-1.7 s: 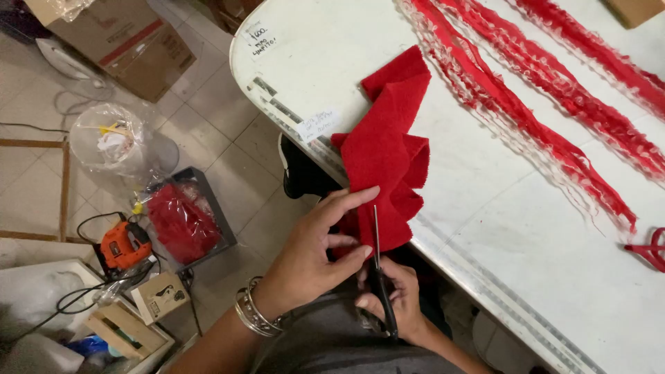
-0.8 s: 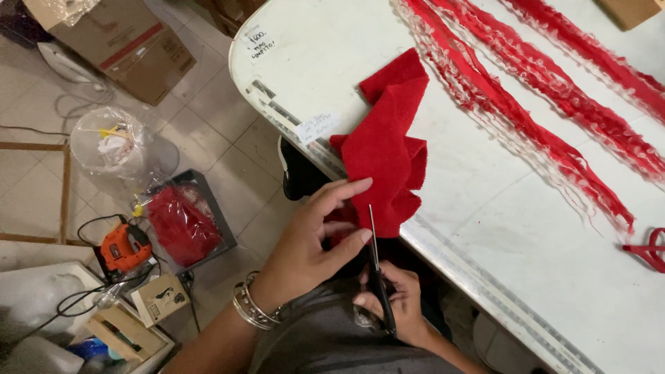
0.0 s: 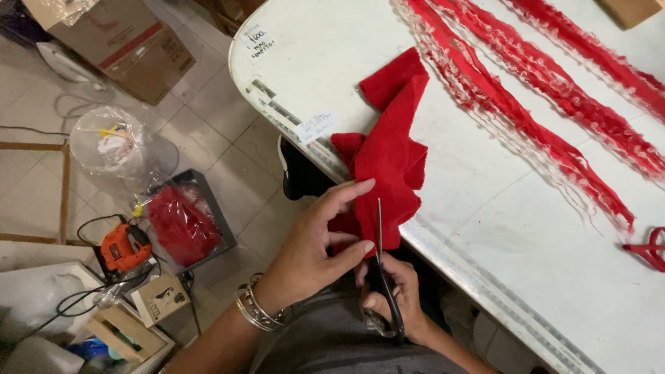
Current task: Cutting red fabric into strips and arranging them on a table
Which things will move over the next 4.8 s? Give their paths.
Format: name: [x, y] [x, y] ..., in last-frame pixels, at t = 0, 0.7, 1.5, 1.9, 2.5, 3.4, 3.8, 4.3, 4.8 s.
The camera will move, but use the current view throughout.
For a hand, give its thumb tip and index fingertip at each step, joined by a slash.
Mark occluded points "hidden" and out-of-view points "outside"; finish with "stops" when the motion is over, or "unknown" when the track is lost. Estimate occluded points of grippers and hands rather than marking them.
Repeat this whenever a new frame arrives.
left hand: [369, 246]/[373, 183] [371, 248]/[374, 185] [364, 210]/[382, 172] [363, 230]/[377, 161] [369, 247]/[380, 172] [374, 250]/[384, 174] [378, 243]/[380, 171] [371, 222]/[392, 181] [367, 232]/[386, 172]
right hand: [368, 300]/[358, 279] [358, 294]/[363, 284] [353, 299]/[361, 289] [364, 307]/[362, 290] [370, 308]/[361, 283] [361, 300]/[364, 287] stops

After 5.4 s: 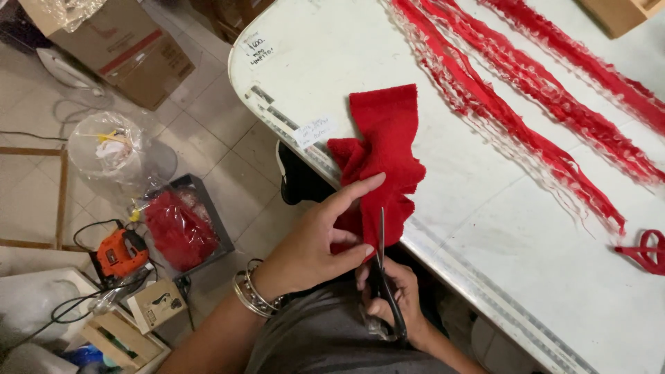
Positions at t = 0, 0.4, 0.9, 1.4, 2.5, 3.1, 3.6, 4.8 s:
left hand: [371, 247]/[387, 178] [371, 248]/[385, 179] [369, 247]/[383, 176] [368, 224]/[372, 159] [374, 249]/[389, 174] [369, 252]/[386, 179] [372, 252]/[388, 180] [370, 236]/[381, 169]
right hand: [371, 307]/[360, 282] [365, 303]/[361, 287] [360, 300]/[363, 290] [354, 301]/[362, 290] [369, 305]/[360, 278] [361, 299]/[361, 283] [355, 294]/[360, 282] [366, 291]/[362, 274]

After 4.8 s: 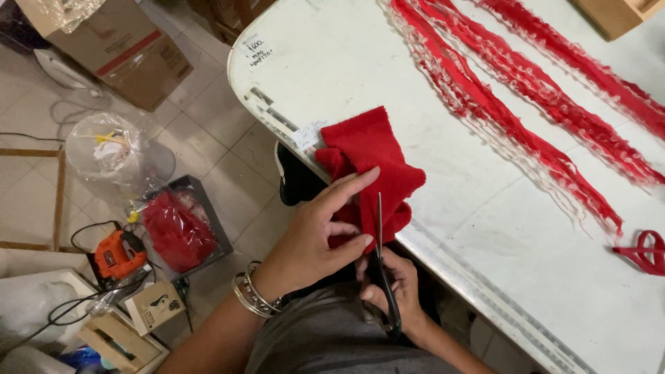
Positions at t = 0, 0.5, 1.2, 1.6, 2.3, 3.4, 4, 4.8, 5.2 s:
left hand: [369, 238]/[380, 171] [369, 237]/[380, 172] [369, 216]/[365, 154] [370, 233]/[375, 165] [369, 235]/[378, 168] [368, 228]/[377, 161] [372, 231]/[382, 165] stops

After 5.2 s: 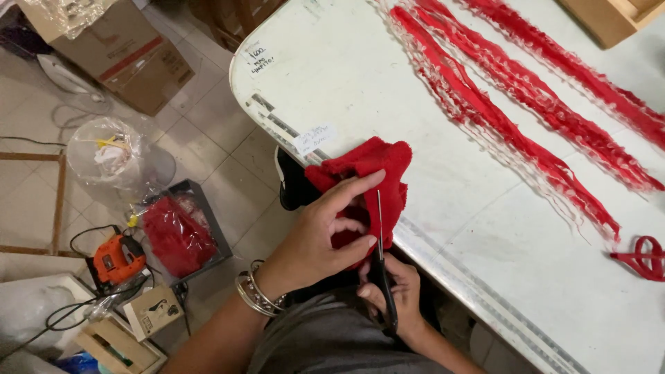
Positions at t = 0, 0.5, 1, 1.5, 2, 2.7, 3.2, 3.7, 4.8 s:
left hand: [373, 238]/[385, 173] [370, 216]/[376, 159] [373, 237]/[389, 174] [374, 239]/[389, 174] [376, 240]/[389, 178] [373, 219]/[383, 158] [378, 233]/[394, 170] [376, 237]/[400, 176] [369, 225]/[385, 165]
right hand: [357, 288]/[364, 278] [366, 298]/[361, 280] [371, 296]/[363, 271] [366, 293]/[366, 283] [361, 289]/[364, 279] [366, 300]/[362, 280] [373, 296]/[362, 273] [369, 293]/[364, 282] [356, 294]/[359, 281]

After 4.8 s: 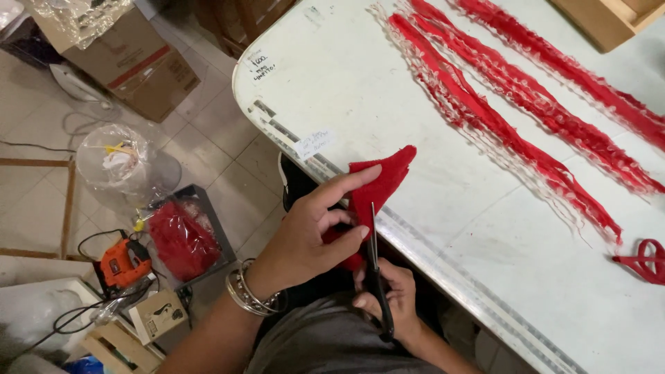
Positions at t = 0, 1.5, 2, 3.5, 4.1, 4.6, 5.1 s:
black-handled scissors: [374, 265] [378, 260] [377, 256] [401, 271] [410, 271] [409, 269] [414, 266]
red fleece fabric piece: [368, 197] [380, 206] [378, 203] [381, 243] [388, 244] [398, 240] [405, 232]
left hand: [366, 228]/[381, 169] [376, 248]/[393, 182] [374, 223]/[384, 190] [385, 257]/[382, 207] [385, 251]/[392, 232] [395, 245]/[388, 246] [402, 235]/[397, 238]
right hand: [354, 297]/[358, 283] [355, 292]/[361, 285] [351, 283]/[359, 273] [399, 317]/[383, 296] [406, 318]/[388, 289] [398, 311]/[388, 288] [398, 308]/[395, 292]

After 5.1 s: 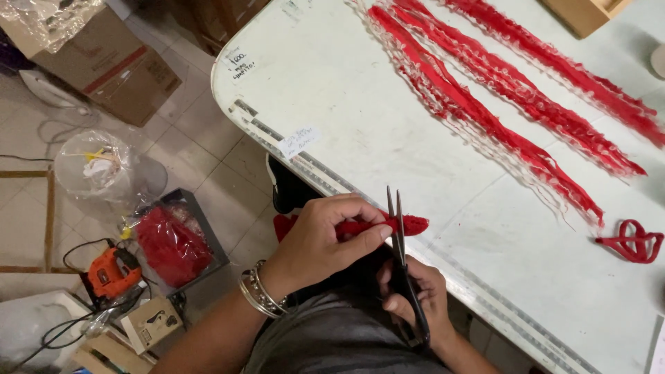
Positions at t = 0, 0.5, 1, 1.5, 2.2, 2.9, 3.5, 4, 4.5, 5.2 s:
black-handled scissors: [401, 259] [409, 253] [439, 231] [451, 265] [489, 235] stops
red fleece fabric piece: [393, 225] [390, 216] [289, 229] stops
long red fleece strip: hidden hidden [373, 227] [397, 268] [370, 243] [409, 286] [226, 111] [245, 97] [286, 112] [345, 237]
left hand: [386, 229]/[381, 232] [386, 225]/[386, 225] [380, 232]/[381, 227] [393, 269]/[400, 270] [368, 256]/[363, 242] [393, 288]/[405, 255] [188, 107]/[192, 98] [208, 80]/[207, 77] [253, 90]/[252, 79] [336, 202]/[336, 176]
right hand: [386, 301]/[384, 286] [388, 289]/[390, 277] [395, 252]/[420, 246] [403, 274]/[421, 268] [512, 272]/[509, 253] [436, 289]/[429, 283] unknown

